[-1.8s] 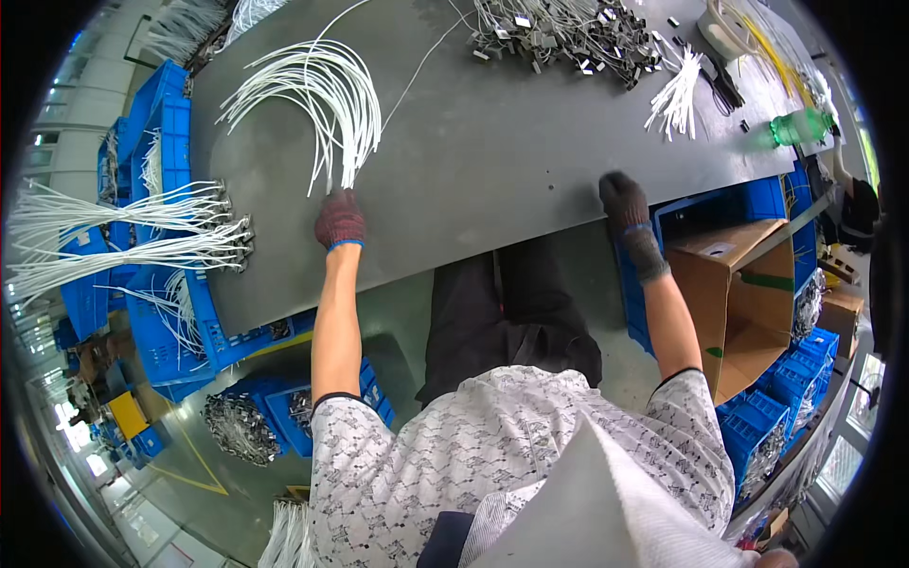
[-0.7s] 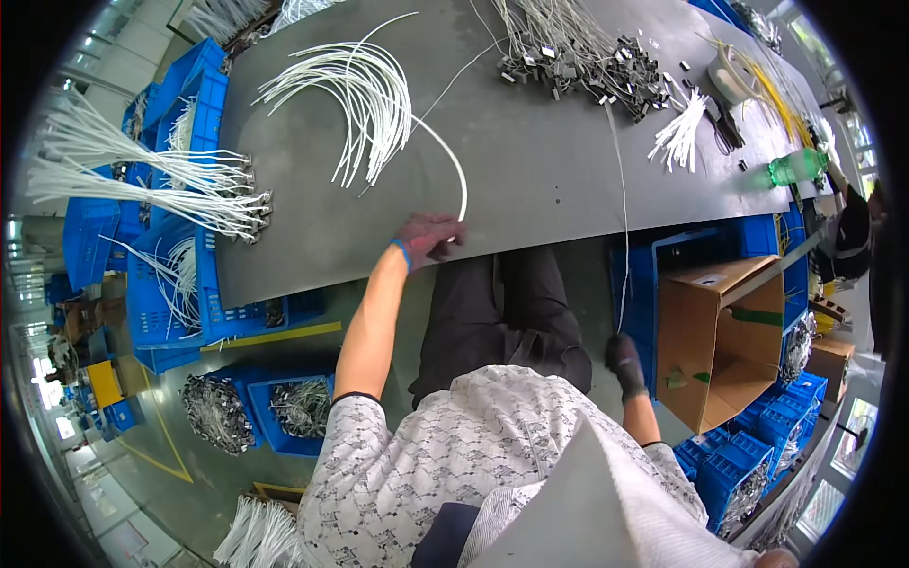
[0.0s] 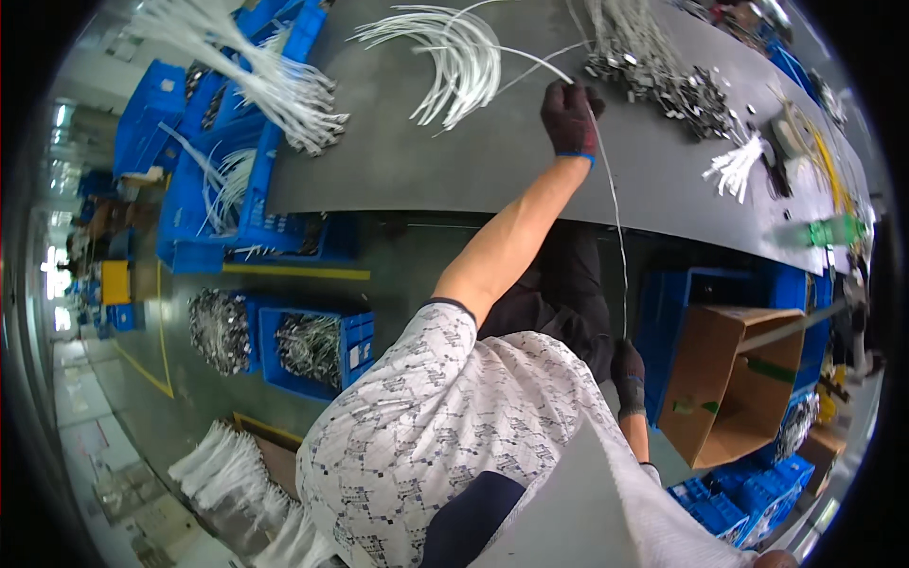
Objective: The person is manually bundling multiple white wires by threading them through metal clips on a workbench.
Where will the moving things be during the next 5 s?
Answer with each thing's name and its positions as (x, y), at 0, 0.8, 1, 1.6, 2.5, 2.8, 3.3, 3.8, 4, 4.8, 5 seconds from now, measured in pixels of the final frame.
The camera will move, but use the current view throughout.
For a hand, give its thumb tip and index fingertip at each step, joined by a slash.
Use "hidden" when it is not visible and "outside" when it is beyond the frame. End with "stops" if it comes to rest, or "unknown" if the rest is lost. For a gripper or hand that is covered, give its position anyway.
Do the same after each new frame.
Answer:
white sleeve tube: (504, 50) (581, 88) (602, 106) (586, 94) (536, 54) stops
thin wire with metal clip: (619, 227) (617, 240) (622, 165) (586, 94) (536, 54) stops
left hand: (578, 82)/(582, 91) (615, 203)/(613, 206) (630, 214)/(624, 220) (606, 204)/(608, 208) (528, 135)/(521, 124) (529, 134)/(525, 125) stops
right hand: (620, 346)/(618, 346) (612, 363)/(612, 361) (620, 280)/(617, 278) (592, 216)/(608, 196) (631, 42)/(631, 41) (635, 68)/(631, 64) (620, 49)/(615, 42) (617, 48)/(615, 44) (633, 39)/(630, 33) (558, 65)/(552, 64) (559, 73)/(552, 71)

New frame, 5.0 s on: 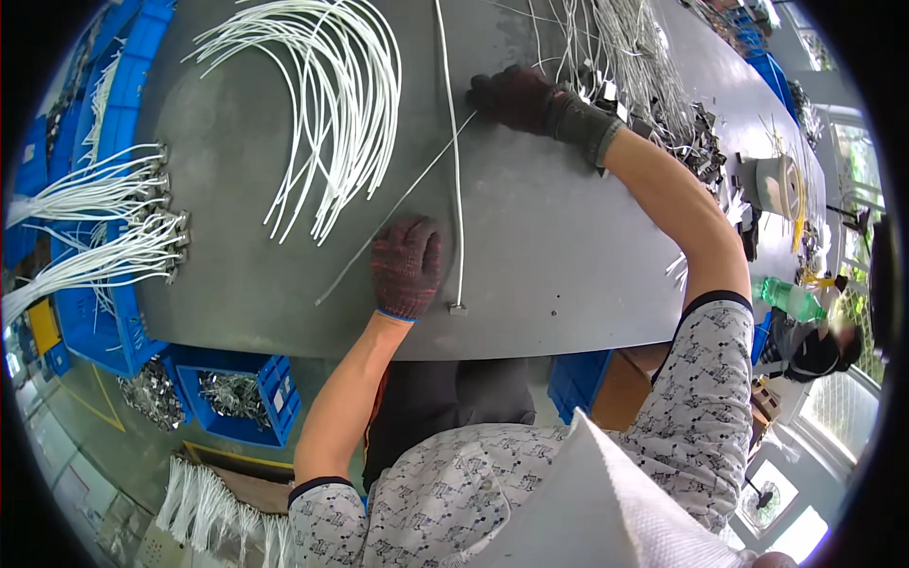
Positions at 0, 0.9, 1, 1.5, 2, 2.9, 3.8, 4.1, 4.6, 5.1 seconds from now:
white sleeve tube: hidden hidden hidden hidden (409, 63) (353, 85) (353, 85) (353, 85) (350, 62) (344, 88)
thin wire with metal clip: (463, 125) (485, 102) (485, 102) (480, 106) (534, 87) (609, 272) (601, 291) (602, 300) (579, 314) (584, 292)
left hand: (434, 238)/(434, 222) (439, 235)/(439, 223) (437, 234)/(436, 222) (435, 237)/(434, 225) (435, 234)/(432, 223) (471, 88)/(474, 80) (325, 122)/(333, 116) (336, 172)/(344, 159) (415, 76)/(408, 71) (374, 197)/(366, 194)
right hand: (492, 104)/(480, 98) (626, 49)/(623, 42) (609, 55)/(605, 48) (595, 54)/(592, 47) (736, 93)/(742, 93) (587, 417)/(585, 413) (551, 421)/(548, 417) (543, 419)/(541, 413) (537, 443)/(534, 435) (544, 419)/(542, 411)

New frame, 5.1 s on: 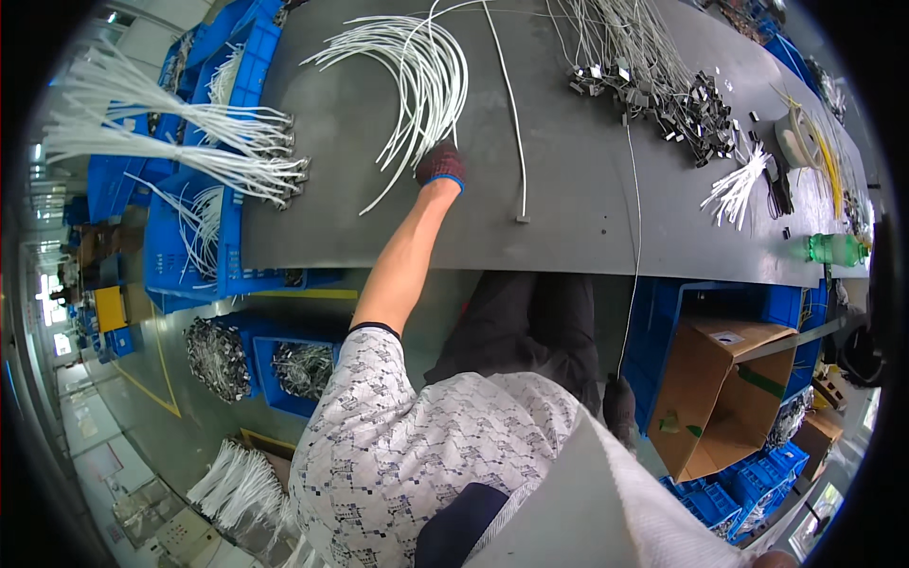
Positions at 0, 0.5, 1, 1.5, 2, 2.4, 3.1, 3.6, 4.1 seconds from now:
white sleeve tube: (433, 78) (468, 107) (520, 56) (512, 41) (591, 136) (622, 180) (551, 100) stops
thin wire with metal clip: (638, 248) (633, 273) (609, 260) (599, 268) (613, 253) (621, 177) (551, 100) stops
thin wire with metal clip: hidden hidden hidden hidden hidden hidden hidden (674, 135) (646, 297)
left hand: (457, 156)/(451, 156) (520, 199)/(520, 197) (594, 150)/(594, 145) (563, 117)/(564, 113) (620, 275)/(615, 282) (619, 295)/(618, 296) (389, 196)/(370, 190) (404, 211)/(403, 218) (442, 213)/(443, 205)
right hand: (610, 384)/(608, 377) (598, 394)/(594, 392) (594, 381)/(593, 376) (594, 391)/(593, 389) (598, 387)/(599, 386) (633, 288)/(616, 283) (695, 172)/(712, 161) (666, 202)/(660, 200) (596, 418)/(596, 418)

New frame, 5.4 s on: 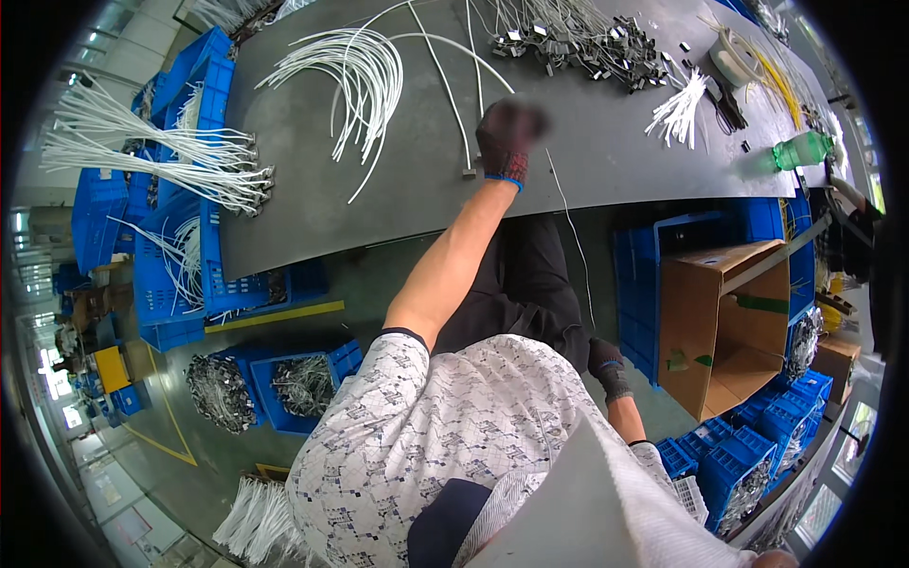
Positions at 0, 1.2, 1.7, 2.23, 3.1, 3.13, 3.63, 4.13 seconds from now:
white sleeve tube: (423, 35) (517, 111) (496, 58) (467, 64) stops
thin wire with metal clip: (577, 241) (527, 121) (495, 58) (467, 63) stops
white sleeve tube: hidden hidden hidden (373, 99) (397, 104) (403, 103) (356, 81) (397, 101)
left hand: (522, 108)/(523, 104) (582, 220)/(579, 224) (531, 136)/(531, 146) (366, 185)/(357, 188) (397, 191)/(391, 190) (398, 190)/(392, 188) (409, 198)/(406, 196) (408, 209)/(409, 206)
right hand: (589, 352)/(587, 348) (597, 228)/(593, 225) (589, 161)/(584, 160) (617, 82)/(622, 74) (617, 154)/(619, 147) (616, 155)/(616, 145) (613, 171)/(612, 163) (606, 367)/(608, 357)

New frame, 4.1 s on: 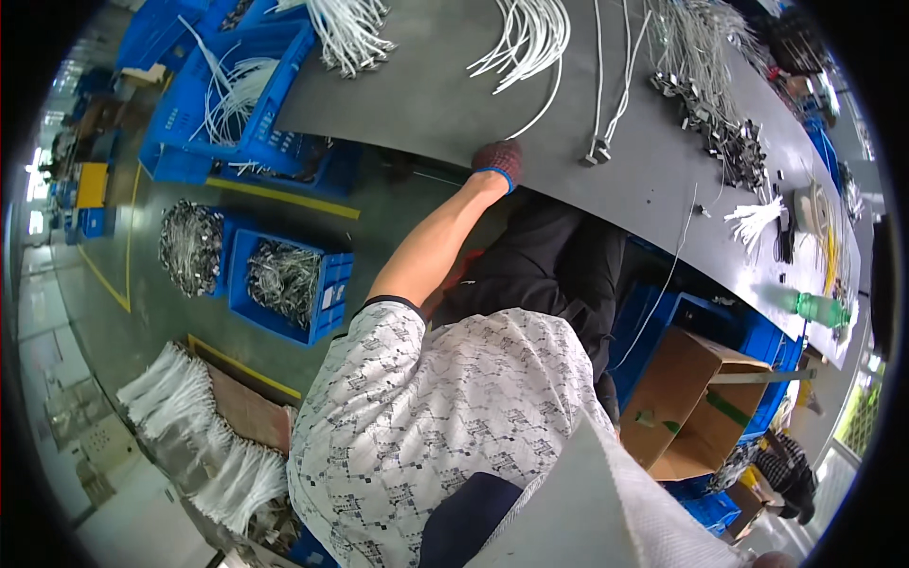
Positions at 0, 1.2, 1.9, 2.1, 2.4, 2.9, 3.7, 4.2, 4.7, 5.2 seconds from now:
white sleeve tube: (558, 64) (675, 81) (697, 120) (678, 120) (659, 79) (611, 32) (640, 100) (664, 141) (700, 168) (700, 186)
thin wire with metal clip: (665, 284) (669, 228) (659, 237) (660, 237) (656, 221) (663, 206) (643, 195) (666, 219) (691, 195) (700, 186)
left hand: (509, 159)/(508, 157) (688, 187)/(687, 188) (657, 245)/(656, 239) (666, 196)/(666, 199) (665, 156)/(664, 161) (643, 127)/(640, 131) (647, 114)/(647, 116) (660, 231)/(659, 229) (669, 249)/(664, 248) (663, 247)/(655, 240)
right hand: (583, 393)/(589, 385) (606, 326)/(603, 318) (586, 347)/(585, 340) (591, 356)/(590, 350) (604, 347)/(602, 338) (649, 347)/(652, 343) (617, 334)/(617, 334) (644, 277)/(646, 267) (662, 267)/(646, 265) (662, 248)/(657, 240)

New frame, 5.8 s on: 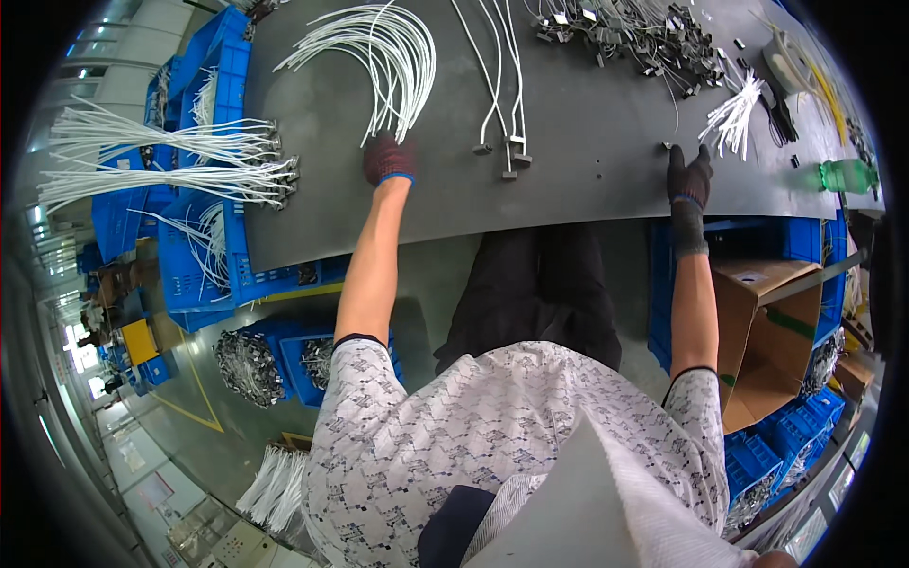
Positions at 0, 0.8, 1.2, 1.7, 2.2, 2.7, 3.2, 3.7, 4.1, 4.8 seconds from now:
white sleeve tube: hidden (390, 75) (501, 55) (495, 29) (572, 101) (514, 60) (512, 50) stops
thin wire with metal clip: (666, 82) (655, 236) (601, 218) (607, 222) (591, 132) (514, 61) (512, 50) stops
white sleeve tube: hidden hidden hidden hidden hidden hidden hidden (401, 75) (459, 72) (531, 52)
thin wire with metal clip: hidden hidden hidden hidden hidden hidden hidden (670, 108) (653, 222) (616, 220)
left hand: (411, 137)/(395, 139) (441, 166)/(444, 159) (600, 147)/(599, 141) (580, 135)/(581, 132) (624, 217)/(623, 217) (562, 148)/(564, 150) (410, 148)/(398, 149) (428, 158)/(428, 163) (564, 159)/(568, 155) (602, 155)/(599, 158)
right hand: (676, 148)/(698, 148) (624, 366)/(626, 366) (621, 325)/(619, 320) (623, 343)/(622, 339) (646, 239)/(631, 234) (645, 169)/(639, 162) (678, 101)/(687, 88) (659, 234)/(659, 225) (619, 358)/(616, 353) (620, 349)/(618, 344)

